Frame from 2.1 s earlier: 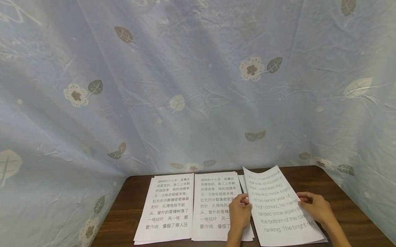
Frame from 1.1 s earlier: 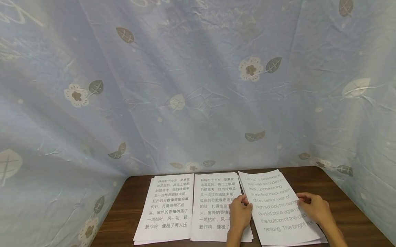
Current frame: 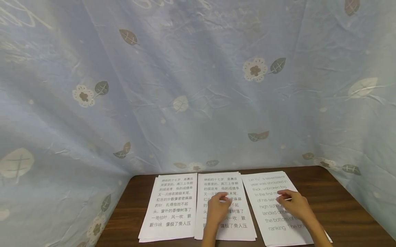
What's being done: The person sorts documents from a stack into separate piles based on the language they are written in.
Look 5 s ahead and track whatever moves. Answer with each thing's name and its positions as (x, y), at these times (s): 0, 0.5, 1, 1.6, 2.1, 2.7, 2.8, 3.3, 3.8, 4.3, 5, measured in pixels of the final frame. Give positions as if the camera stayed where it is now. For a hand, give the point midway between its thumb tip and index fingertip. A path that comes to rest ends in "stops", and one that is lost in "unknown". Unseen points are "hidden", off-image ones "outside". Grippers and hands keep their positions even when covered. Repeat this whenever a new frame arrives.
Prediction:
white sheet with Chinese text: (222, 203) (222, 203) (222, 203) (222, 203) (222, 203) (223, 204) (223, 203) (222, 202) (220, 200) (216, 200) (203, 200)
left hand: (229, 196) (217, 194) (206, 194) (197, 195) (198, 198) (200, 198) (199, 197) (200, 195) (196, 193) (192, 193) (179, 194)
right hand: (276, 195) (260, 195) (247, 193) (242, 193) (245, 197) (243, 198) (243, 197) (242, 193) (242, 192) (238, 192) (225, 193)

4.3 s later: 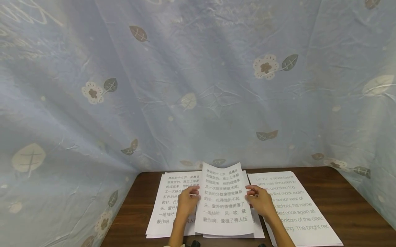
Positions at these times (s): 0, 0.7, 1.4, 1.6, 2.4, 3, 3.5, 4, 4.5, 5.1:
white sheet with Chinese text: (223, 199) (209, 198) (194, 200) (191, 200) (179, 201) stops
left hand: (199, 191) (185, 191) (172, 193) (167, 195) (156, 196) (156, 196) (156, 195) (158, 193) (176, 192) (192, 191)
right hand: (245, 191) (232, 192) (217, 193) (213, 194) (202, 195) (202, 195) (202, 197) (204, 195) (221, 193) (239, 192)

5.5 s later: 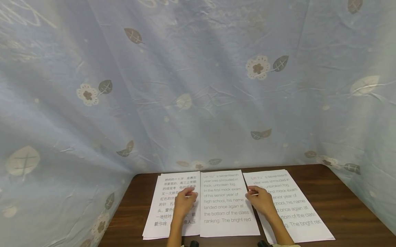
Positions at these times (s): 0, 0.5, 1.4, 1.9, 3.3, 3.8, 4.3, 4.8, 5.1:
white sheet with English text: (225, 201) (225, 201) (225, 201) (225, 200) (227, 199) (233, 199) (245, 200) (259, 200) (265, 201)
left hand: (196, 190) (200, 190) (201, 195) (202, 195) (202, 193) (208, 193) (220, 194) (231, 194) (237, 195)
right hand: (246, 191) (251, 192) (248, 196) (246, 195) (247, 191) (253, 191) (265, 191) (279, 190) (287, 190)

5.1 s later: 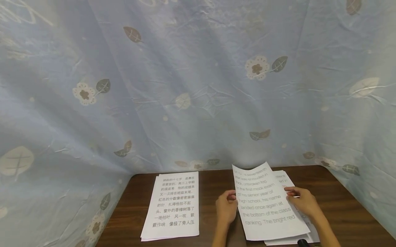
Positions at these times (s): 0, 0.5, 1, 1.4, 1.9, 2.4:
white sheet with English text: (262, 202) (271, 203) (277, 204) stops
left hand: (235, 196) (243, 197) (249, 197) stops
right hand: (285, 192) (293, 192) (298, 192) stops

